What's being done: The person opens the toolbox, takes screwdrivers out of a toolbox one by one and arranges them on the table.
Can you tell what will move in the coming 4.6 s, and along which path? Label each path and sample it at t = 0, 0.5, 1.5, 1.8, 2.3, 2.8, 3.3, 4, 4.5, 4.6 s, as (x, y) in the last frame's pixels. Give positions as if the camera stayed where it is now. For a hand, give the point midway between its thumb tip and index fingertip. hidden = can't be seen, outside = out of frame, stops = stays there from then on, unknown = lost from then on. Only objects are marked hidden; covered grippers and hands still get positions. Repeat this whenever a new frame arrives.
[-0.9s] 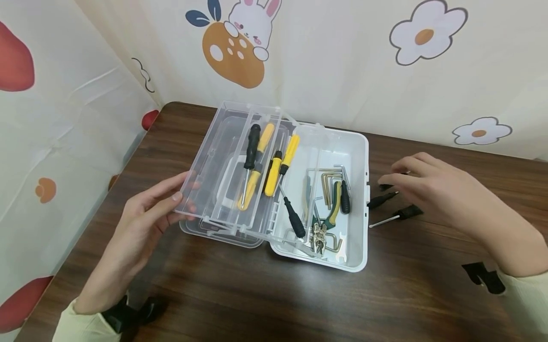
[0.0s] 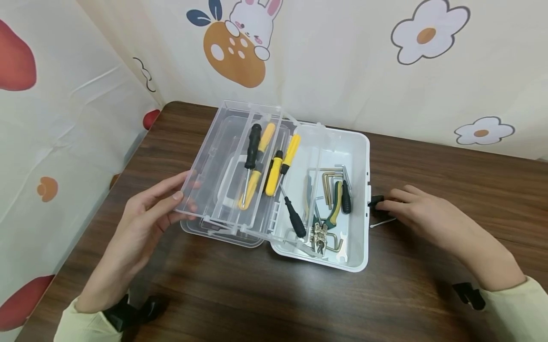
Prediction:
yellow screwdriver with black collar: (289, 160) (289, 160) (289, 160) (289, 160) (285, 165) (288, 168) (294, 163) (345, 166) (384, 172) (392, 174)
right hand: (386, 212) (390, 215) (362, 183) (332, 172) (297, 163) (295, 163) (305, 159) (358, 163) (395, 171) (402, 171)

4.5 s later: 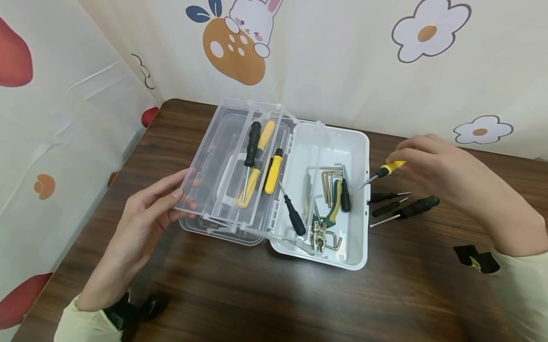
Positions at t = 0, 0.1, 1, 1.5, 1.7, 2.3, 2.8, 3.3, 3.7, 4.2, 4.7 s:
yellow screwdriver with black collar: (385, 170) (393, 172) (398, 183) stops
right hand: (396, 169) (402, 169) (412, 183) (410, 185) (410, 184) (389, 177) (363, 181) (320, 203) (301, 215) (292, 219) (292, 212)

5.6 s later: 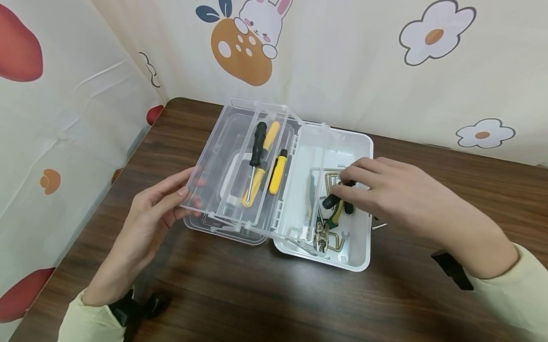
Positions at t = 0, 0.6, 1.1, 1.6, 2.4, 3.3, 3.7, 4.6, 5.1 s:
black screwdriver with thin shaft: (337, 195) (397, 179) (404, 169) (390, 173) stops
yellow screwdriver with black collar: (280, 167) (280, 167) (280, 167) (280, 167) (280, 167) (280, 167) (280, 167) (285, 181) (288, 184)
right hand: (353, 200) (402, 183) (404, 175) (389, 176) (384, 170) (328, 166) (297, 180) (286, 187) (288, 188)

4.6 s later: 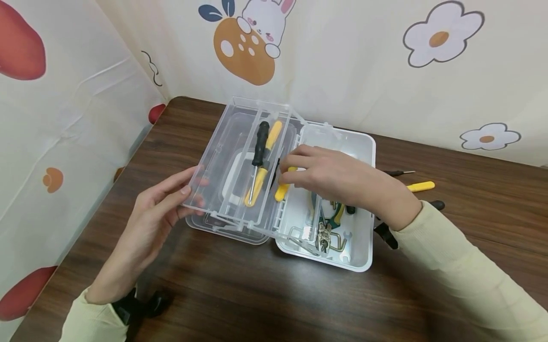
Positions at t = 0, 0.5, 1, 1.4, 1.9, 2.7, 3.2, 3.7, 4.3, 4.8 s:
yellow screwdriver with black collar: (287, 181) (291, 184) (297, 181) (332, 169) (378, 168) (399, 175) (393, 180) (389, 180) stops
right hand: (288, 187) (290, 188) (304, 185) (340, 172) (382, 171) (401, 179) (389, 184) (387, 185) (386, 172) (355, 157)

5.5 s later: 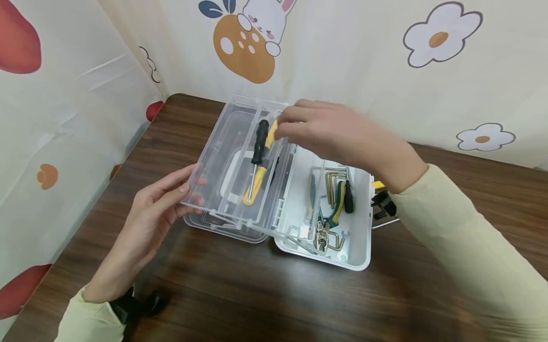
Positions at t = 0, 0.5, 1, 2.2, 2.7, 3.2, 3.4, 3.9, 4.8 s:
black screwdriver with long contoured handle: (259, 153) (256, 155) (258, 155) (292, 150) (346, 162) (396, 178) (412, 189) (421, 215) (417, 232)
right hand: (286, 142) (260, 147) (260, 146) (307, 142) (360, 160) (412, 180) (425, 190) (433, 217) (432, 232)

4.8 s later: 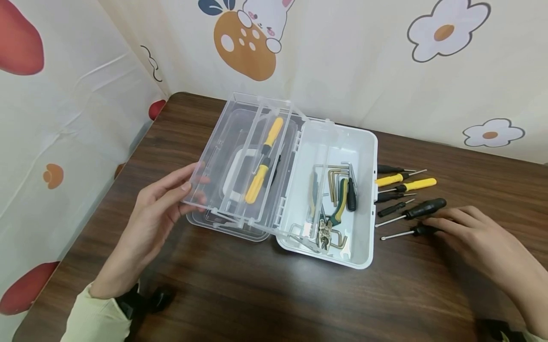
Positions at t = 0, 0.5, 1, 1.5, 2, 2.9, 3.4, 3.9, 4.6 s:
short black screwdriver: (351, 194) (351, 194) (351, 194) (351, 194) (351, 194) (348, 203) (348, 204) (349, 206) hidden
right hand: (436, 231) (437, 219) (397, 181) (352, 171) (350, 184) (351, 204) (354, 206) (357, 202) (402, 192)

